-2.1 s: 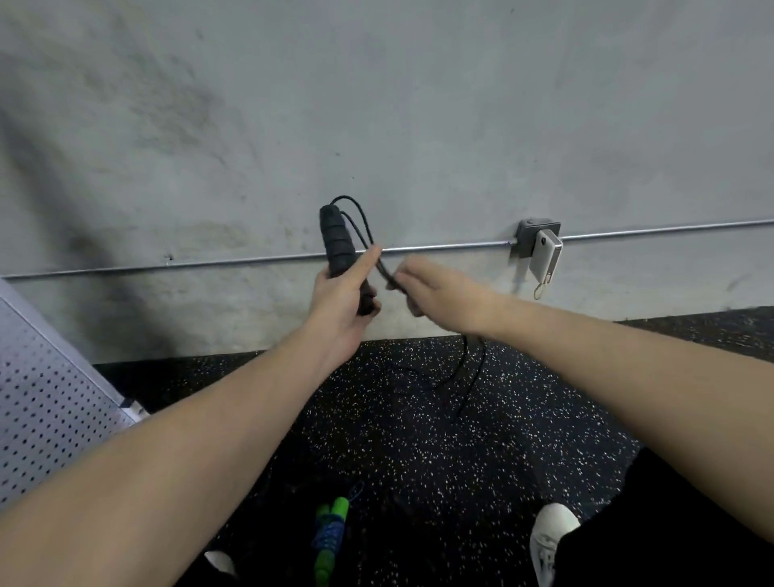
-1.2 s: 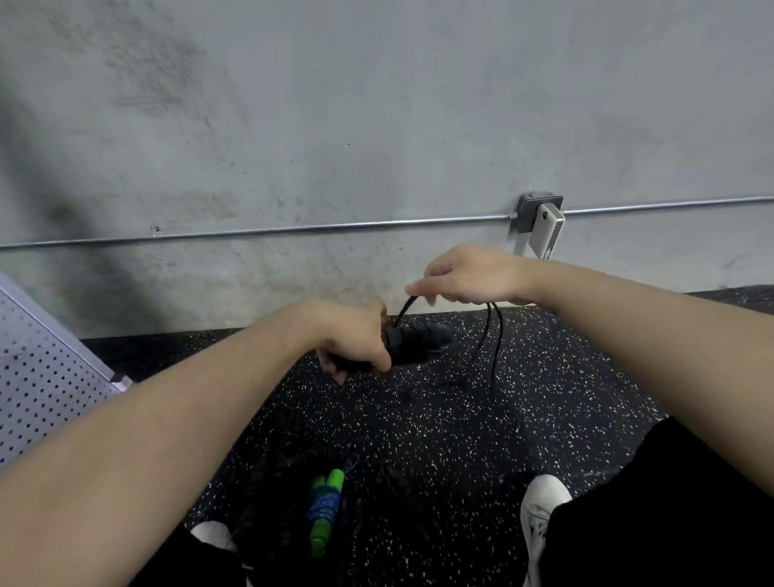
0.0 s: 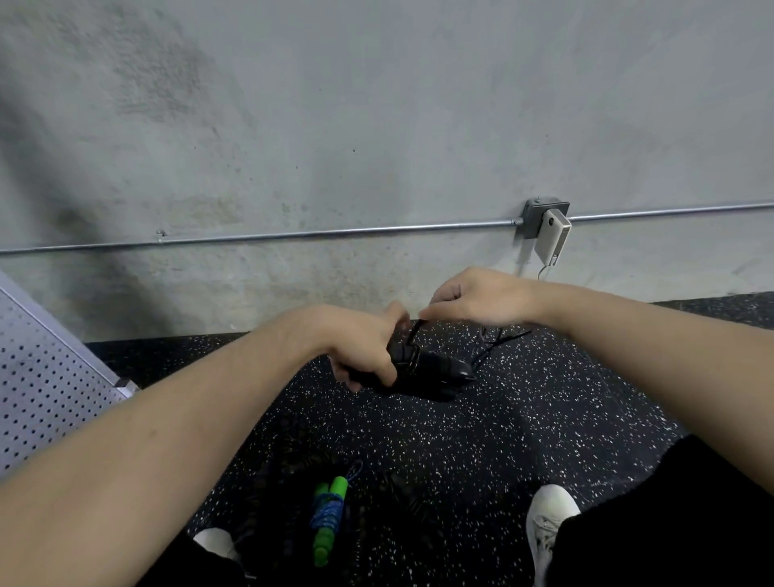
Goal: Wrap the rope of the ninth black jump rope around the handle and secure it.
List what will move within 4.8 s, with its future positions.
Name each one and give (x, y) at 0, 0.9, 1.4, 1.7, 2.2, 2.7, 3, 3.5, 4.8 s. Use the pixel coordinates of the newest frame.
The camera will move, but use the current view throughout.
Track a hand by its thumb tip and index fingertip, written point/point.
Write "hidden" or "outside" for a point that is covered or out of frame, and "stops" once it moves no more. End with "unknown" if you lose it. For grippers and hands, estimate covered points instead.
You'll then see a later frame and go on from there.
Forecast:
black jump rope: (409, 369) (418, 314) (397, 327) (350, 273) (426, 341) (399, 360) (334, 301) (321, 267) (350, 226)
left hand: (388, 376)/(402, 333) (379, 342)/(410, 312) (384, 330)/(408, 299) (351, 289)/(346, 265) (386, 356)/(424, 327) (375, 368)/(397, 336) (329, 307)/(344, 266) (323, 281)/(336, 237) (332, 246)/(338, 240)
right hand: (416, 307)/(433, 326) (446, 328)/(467, 334) (412, 329)/(410, 304) (424, 350)/(414, 350) (448, 343)/(440, 347) (430, 310)/(424, 292) (444, 285)/(440, 273) (480, 288)/(487, 299) (422, 270)/(420, 306)

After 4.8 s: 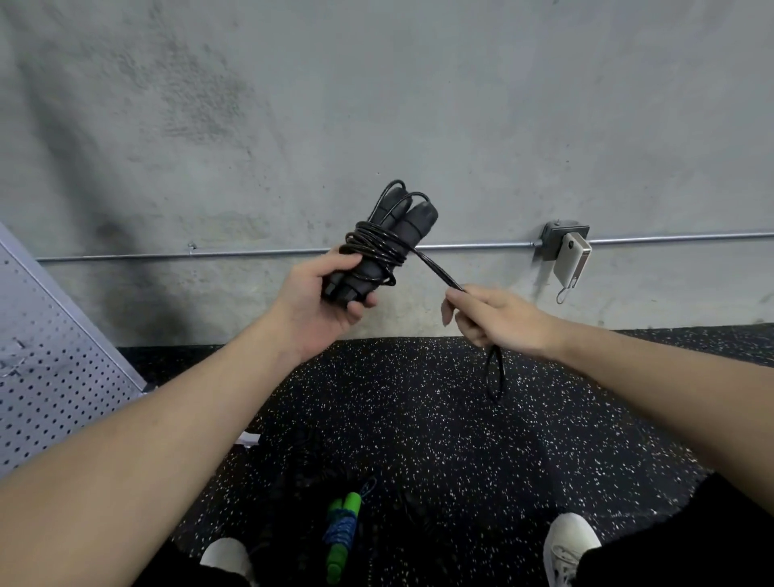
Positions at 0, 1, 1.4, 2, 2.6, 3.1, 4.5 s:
black jump rope: (380, 247) (421, 319) (386, 275) (444, 375) (432, 358) (413, 310) (408, 328)
left hand: (363, 266)/(368, 260) (402, 337)/(442, 287) (386, 287)/(385, 238) (418, 392)/(474, 370) (412, 391)/(453, 358) (423, 316)/(413, 299) (407, 274)/(441, 304)
right hand: (447, 290)/(444, 325) (437, 320)/(453, 333) (443, 301)/(452, 327) (469, 345)/(486, 336) (440, 327)/(451, 311) (412, 288)/(424, 290) (434, 309)/(416, 288)

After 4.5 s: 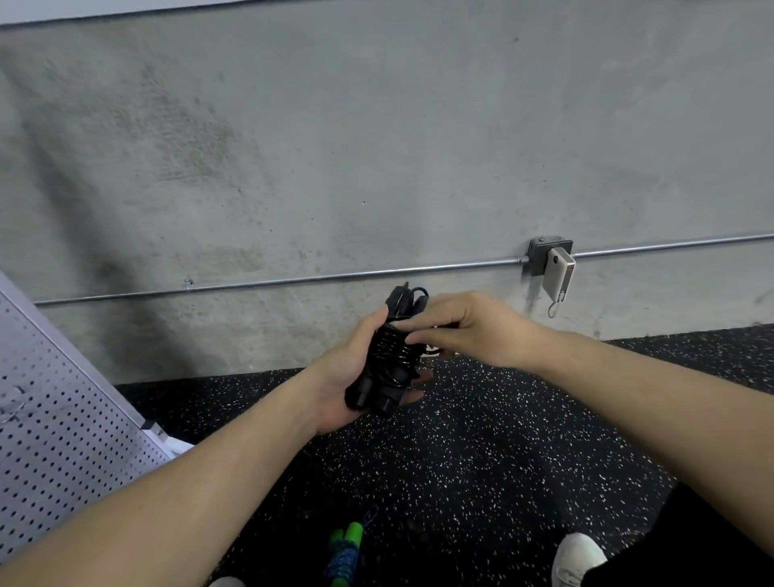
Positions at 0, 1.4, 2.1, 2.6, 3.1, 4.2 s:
black jump rope: (389, 355) (388, 321) (381, 336) (379, 339) (380, 332) (385, 361)
left hand: (385, 303)/(421, 329) (374, 283)/(375, 286) (387, 285)/(378, 295) (387, 285)/(379, 298) (408, 322)/(373, 308) (399, 313)/(408, 326)
right hand: (413, 335)/(394, 316) (396, 278)/(388, 264) (398, 285)/(391, 272) (393, 289)/(389, 264) (390, 293)/(388, 281) (407, 313)/(425, 312)

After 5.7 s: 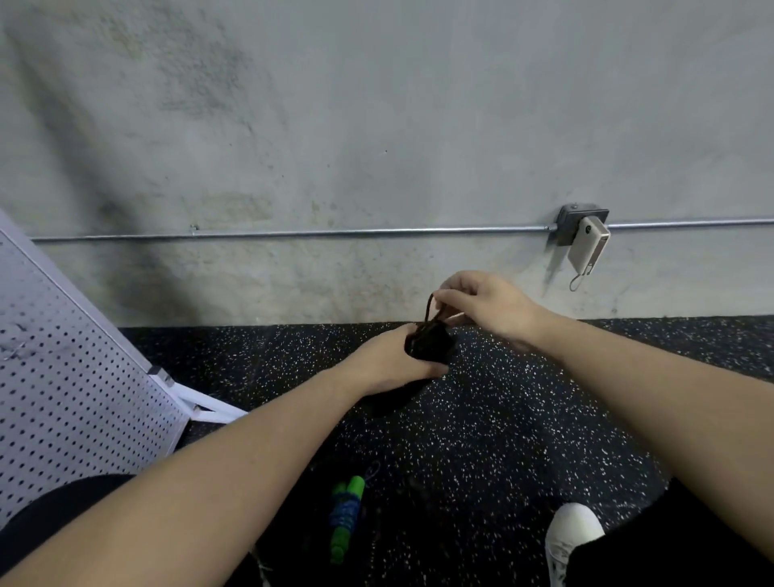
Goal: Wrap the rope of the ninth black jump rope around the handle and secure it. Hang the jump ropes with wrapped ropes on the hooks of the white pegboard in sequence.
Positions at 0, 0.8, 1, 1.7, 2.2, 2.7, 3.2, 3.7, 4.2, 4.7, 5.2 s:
black jump rope: (426, 349) (438, 476) (442, 480) (442, 474) stops
wrapped black jump rope: hidden (315, 434) (315, 434) (314, 432) (306, 432) (306, 399) (124, 216) outside outside outside outside
wrapped black jump rope: hidden hidden hidden hidden (347, 463) (341, 425) (205, 249) outside outside outside outside
left hand: (450, 373)/(438, 346) (457, 465)/(436, 457) (461, 467)/(448, 461) (339, 441)/(334, 436) (322, 420)/(294, 411) (314, 388)/(301, 363) (119, 175)/(67, 127) unknown
right hand: (437, 293)/(436, 299) (452, 453)/(445, 447) (450, 457)/(444, 448) (375, 444)/(371, 439) (333, 438)/(349, 442) (331, 379)/(344, 376) (156, 170)/(156, 148) outside outside outside outside

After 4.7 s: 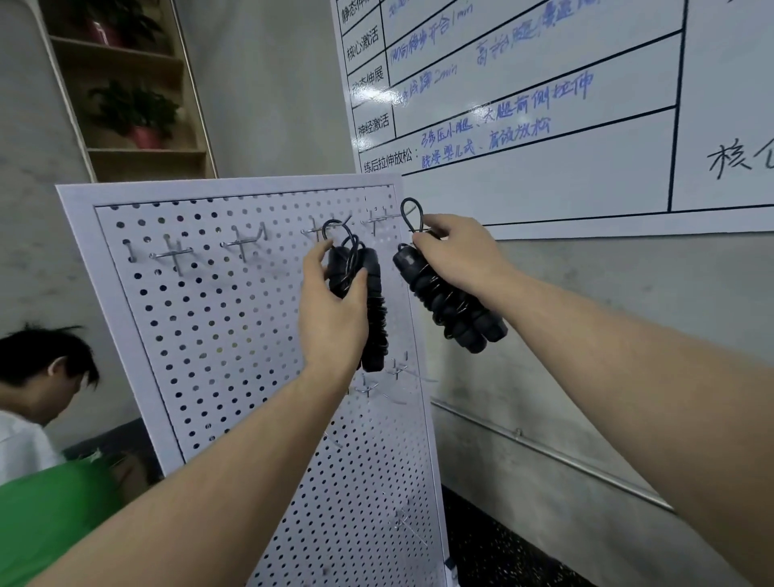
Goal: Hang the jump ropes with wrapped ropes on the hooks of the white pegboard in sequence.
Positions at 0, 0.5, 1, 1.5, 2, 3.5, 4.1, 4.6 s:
wrapped black jump rope: (360, 303) (333, 289) stops
wrapped black jump rope: (447, 298) (409, 293) stops
wrapped black jump rope: outside outside outside outside outside (446, 478) (392, 468) (387, 467)
wrapped black jump rope: hidden hidden hidden hidden outside (512, 487) (468, 441) (463, 439)
left hand: (361, 264)/(332, 235) (390, 348)/(366, 305) outside outside outside (480, 476)/(428, 433) (432, 476)/(363, 430) (417, 473)/(359, 420)
right hand: (423, 236)/(427, 236) (434, 271)/(435, 247) outside outside outside (502, 466)/(516, 444) (452, 423)/(469, 394) (448, 418)/(467, 394)

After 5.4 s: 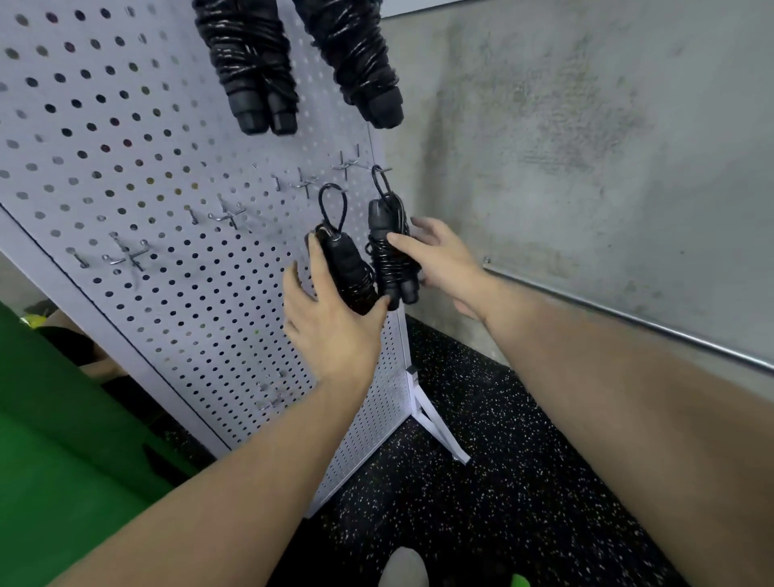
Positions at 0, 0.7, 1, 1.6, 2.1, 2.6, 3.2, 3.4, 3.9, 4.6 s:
wrapped black jump rope: hidden (471, 583) (472, 578) (471, 540) (466, 509) (447, 422) (213, 436) outside hidden outside
wrapped black jump rope: hidden hidden hidden outside (492, 559) (486, 427) (358, 377) (266, 267) outside outside
left hand: (389, 293)/(307, 238) (474, 529)/(457, 510) outside/(467, 552) (476, 565)/(459, 535) (478, 527)/(453, 488) (468, 419)/(459, 385) (314, 389)/(246, 319) (186, 294)/outside unknown
right hand: (390, 236)/(409, 220) (508, 490)/(504, 488) (507, 570)/(499, 570) outside/(501, 584) outside/(483, 536) (506, 422)/(475, 386) (319, 345)/(355, 274) (210, 245)/(271, 121) outside outside

